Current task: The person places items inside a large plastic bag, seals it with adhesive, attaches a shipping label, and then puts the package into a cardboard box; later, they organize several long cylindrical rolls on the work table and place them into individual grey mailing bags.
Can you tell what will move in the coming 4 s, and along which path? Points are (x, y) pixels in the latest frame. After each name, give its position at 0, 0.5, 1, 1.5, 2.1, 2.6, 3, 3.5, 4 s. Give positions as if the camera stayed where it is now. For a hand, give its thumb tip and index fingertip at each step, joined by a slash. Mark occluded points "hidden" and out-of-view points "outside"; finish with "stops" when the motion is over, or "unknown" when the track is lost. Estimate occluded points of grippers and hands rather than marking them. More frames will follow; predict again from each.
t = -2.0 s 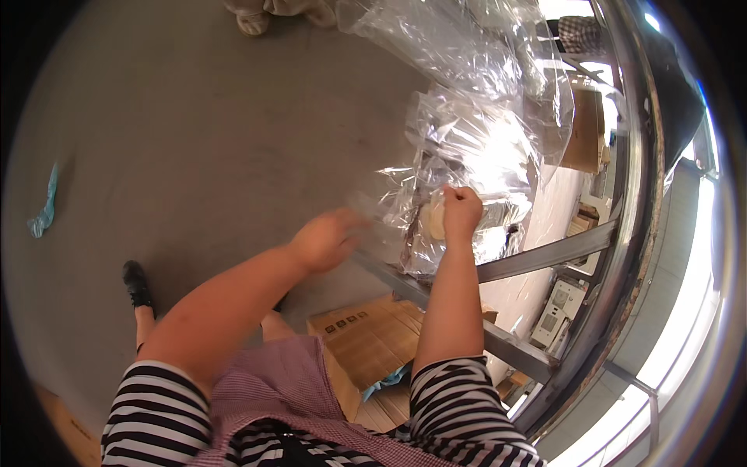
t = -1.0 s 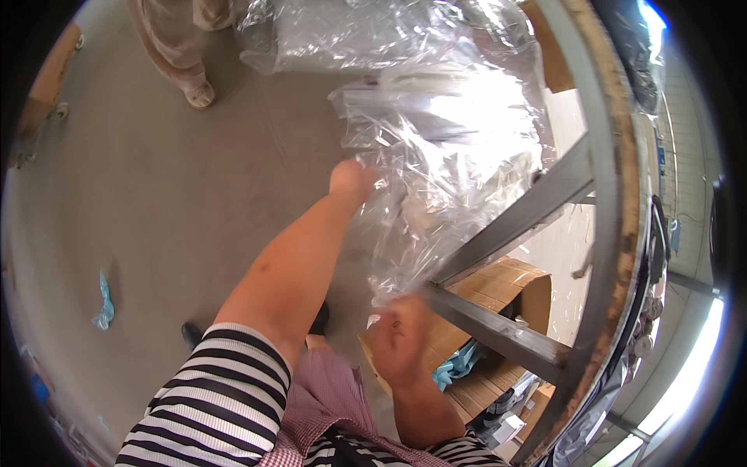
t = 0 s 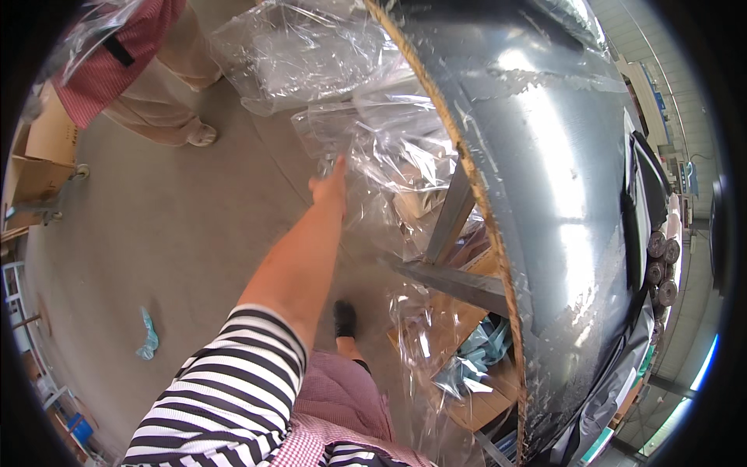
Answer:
large clear plastic bag: (414, 327) (492, 457) outside hidden hidden (669, 305) (672, 321) (671, 292) (661, 300)
left hand: (340, 160)/(311, 181) (401, 437)/(418, 391) (373, 440)/(386, 426) unknown
right hand: (391, 414)/(387, 409) outside unknown

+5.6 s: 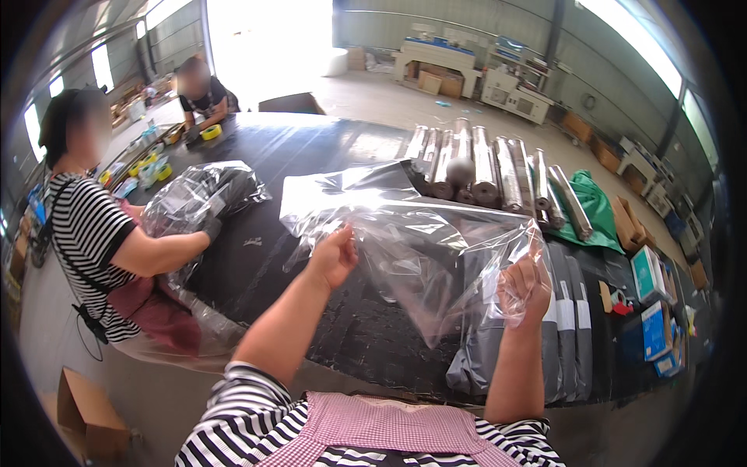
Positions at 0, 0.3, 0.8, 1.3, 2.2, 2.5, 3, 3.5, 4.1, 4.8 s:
large clear plastic bag: (403, 239) (359, 253) (321, 281) (315, 271) (330, 267) (340, 267) (339, 272) (332, 273) (310, 269) (296, 273)
grey labelled roll package: (484, 315) (484, 315) (484, 315) (484, 315) (487, 304) (482, 303) (457, 338) (471, 356) (362, 412) (330, 346)
left hand: (348, 233)/(355, 233) (244, 211)/(251, 207) (228, 306)/(218, 307) (218, 316)/(208, 313) (329, 366)/(339, 352) (332, 349)/(338, 353) (331, 328)/(336, 332) (340, 332)/(344, 336) (327, 287)/(336, 291) (244, 326)/(209, 292)
right hand: (535, 267)/(530, 244) (526, 314)/(519, 291) (427, 363)/(418, 358) (416, 343)/(411, 335) (485, 327)/(518, 322) (471, 327)/(511, 308) (446, 379)/(489, 342) (483, 390)/(480, 366) outside/(397, 447) (347, 392)/(345, 358)

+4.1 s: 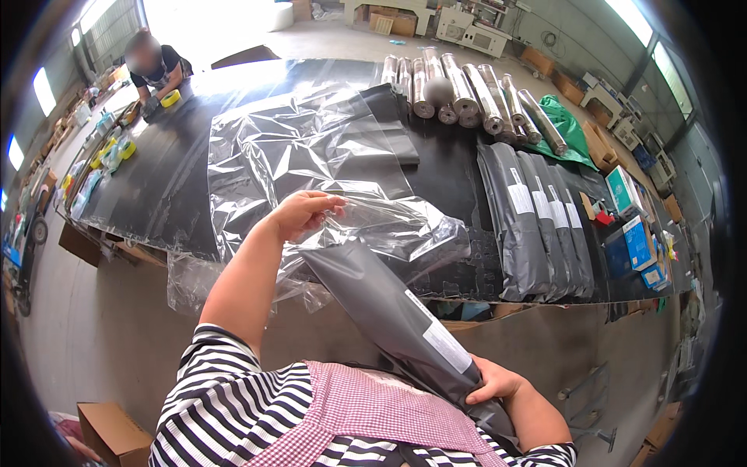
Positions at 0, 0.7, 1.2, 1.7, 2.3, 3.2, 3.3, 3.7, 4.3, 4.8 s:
large clear plastic bag: (315, 187) (304, 190) (288, 206) (285, 221) (283, 214) (305, 229) (308, 220) (308, 224) (293, 235) (282, 232)
grey labelled roll package: (403, 327) (352, 263) (310, 196) (340, 170) (335, 154) (343, 152) stops
grey labelled roll package: (519, 216) (519, 216) (519, 216) (519, 216) (519, 216) (519, 216) (522, 217) (504, 214) (416, 302) (369, 316)
left hand: (336, 201)/(345, 205) (253, 268)/(209, 236) (245, 324)/(239, 288) (249, 343)/(245, 325) (243, 367)/(240, 352) (242, 361)/(238, 350) (267, 369)/(250, 350) (267, 363)/(253, 356) (244, 313)/(249, 320) (235, 342)/(224, 325)
right hand: (469, 401)/(444, 357) (385, 306)/(368, 275) (313, 221)/(323, 194) (355, 233)/(380, 180) (338, 185)/(370, 164) (503, 268)/(501, 263) (528, 242)/(543, 236) (503, 242)/(528, 224) (514, 383)/(474, 348) (478, 379)/(434, 345)

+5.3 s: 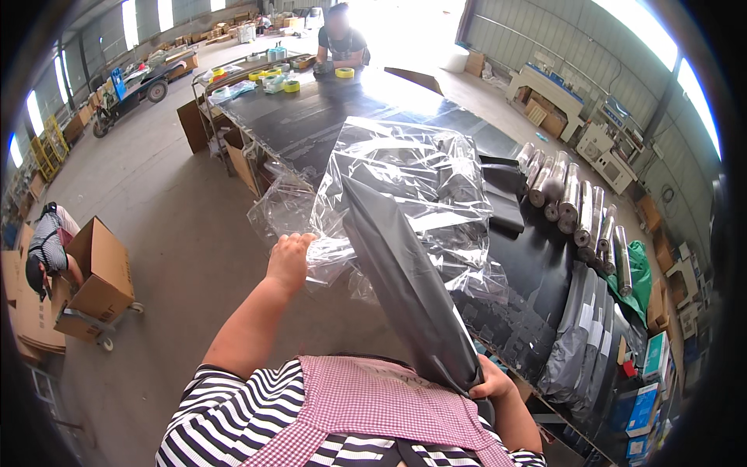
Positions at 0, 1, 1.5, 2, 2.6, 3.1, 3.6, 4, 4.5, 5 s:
large clear plastic bag: (409, 198) (406, 204) (404, 176) (409, 196) (430, 215) (428, 220) (423, 210) (415, 188) (413, 167) (402, 160)
grey labelled roll package: (411, 286) (429, 295) (441, 176) stops
grey labelled roll package: (572, 327) (572, 327) (572, 327) (572, 327) (572, 327) (517, 359) (417, 324) (433, 289) (422, 185) (416, 182)
left hand: (305, 255)/(314, 241) (334, 266)/(348, 247) (321, 286)/(334, 278) (290, 263)/(300, 257) (317, 243)/(326, 245) (348, 245)/(352, 243) (317, 169)/(334, 195) (354, 273)/(363, 259) (343, 275)/(375, 281) (310, 247)/(337, 264)
right hand: (469, 396)/(450, 352) (459, 341)/(441, 313) (416, 190)/(433, 185) (408, 244)/(426, 230) (555, 351)/(581, 350) (513, 420)/(510, 395) (489, 414)/(467, 376) (478, 360)/(458, 331) (422, 198)/(430, 193) (410, 212)/(428, 203)

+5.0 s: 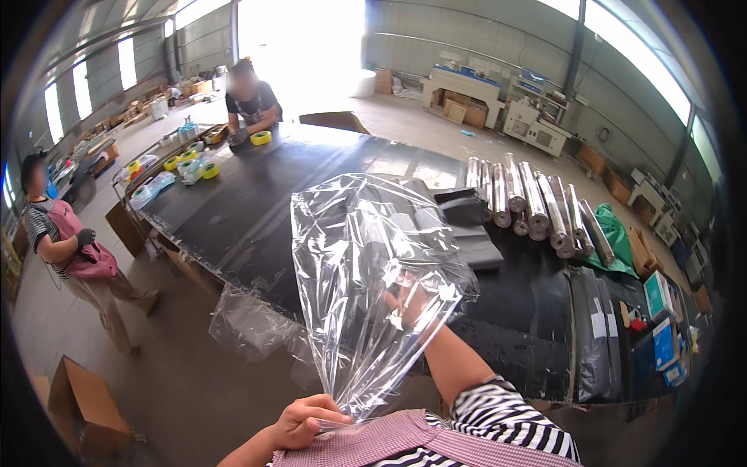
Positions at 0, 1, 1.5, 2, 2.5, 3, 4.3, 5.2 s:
large clear plastic bag: (373, 274) (409, 308) (406, 323) (411, 313) (400, 300) (377, 278) (413, 315) (401, 315)
grey labelled roll package: (595, 332) (595, 335) (555, 354) (460, 405) (407, 338) (343, 268) (350, 266) (350, 266)
grey labelled roll package: (613, 333) (613, 333) (613, 333) (613, 333) (613, 333) (613, 333) (605, 332) (460, 412)
left hand: (316, 423)/(348, 418) (313, 390)/(335, 390) (325, 376)/(345, 390) (299, 385)/(324, 359) (411, 426)/(426, 410) (378, 441)/(395, 427) (339, 403)/(346, 394) (332, 406)/(342, 393)
right hand: (385, 294)/(399, 276) (581, 361)/(601, 349) (568, 427)/(552, 407) (551, 442)/(519, 418) (446, 379)/(426, 356) (336, 279)/(348, 257) (599, 355)/(604, 341) (535, 430)/(502, 412)

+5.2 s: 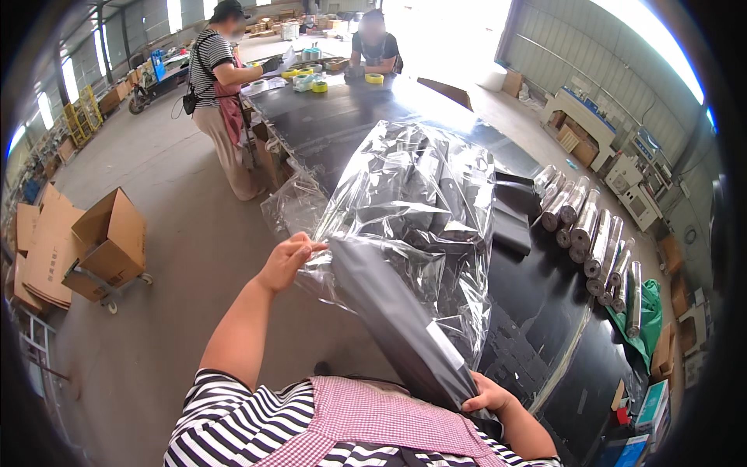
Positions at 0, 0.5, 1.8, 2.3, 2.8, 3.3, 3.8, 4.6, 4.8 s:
large clear plastic bag: (409, 228) (398, 199) (395, 190) (403, 204) (404, 240) (411, 251) (402, 245) (406, 236) (410, 196)
grey labelled roll package: (385, 184) (385, 184) (385, 184) (385, 184) (385, 184) (385, 184) (388, 182) (385, 185) (392, 169)
grey labelled roll package: (403, 321) (368, 274) (368, 173) (367, 171) (363, 169) (363, 169) (358, 170) (354, 176) (362, 162)
left hand: (309, 246)/(324, 248) (298, 203)/(314, 187) (314, 286)/(330, 277) (295, 273)/(307, 271) (268, 300)/(268, 298) (265, 274)/(269, 276) (286, 283)/(275, 283) (305, 267)/(312, 263) (309, 191)/(310, 211)
right hand: (461, 409)/(446, 373) (415, 371)/(411, 338) (362, 221)/(373, 201) (360, 227)/(377, 201) (451, 369)/(461, 347) (497, 325)/(502, 323) (494, 334)/(491, 339) (480, 320)/(468, 311) (506, 234)/(486, 251)

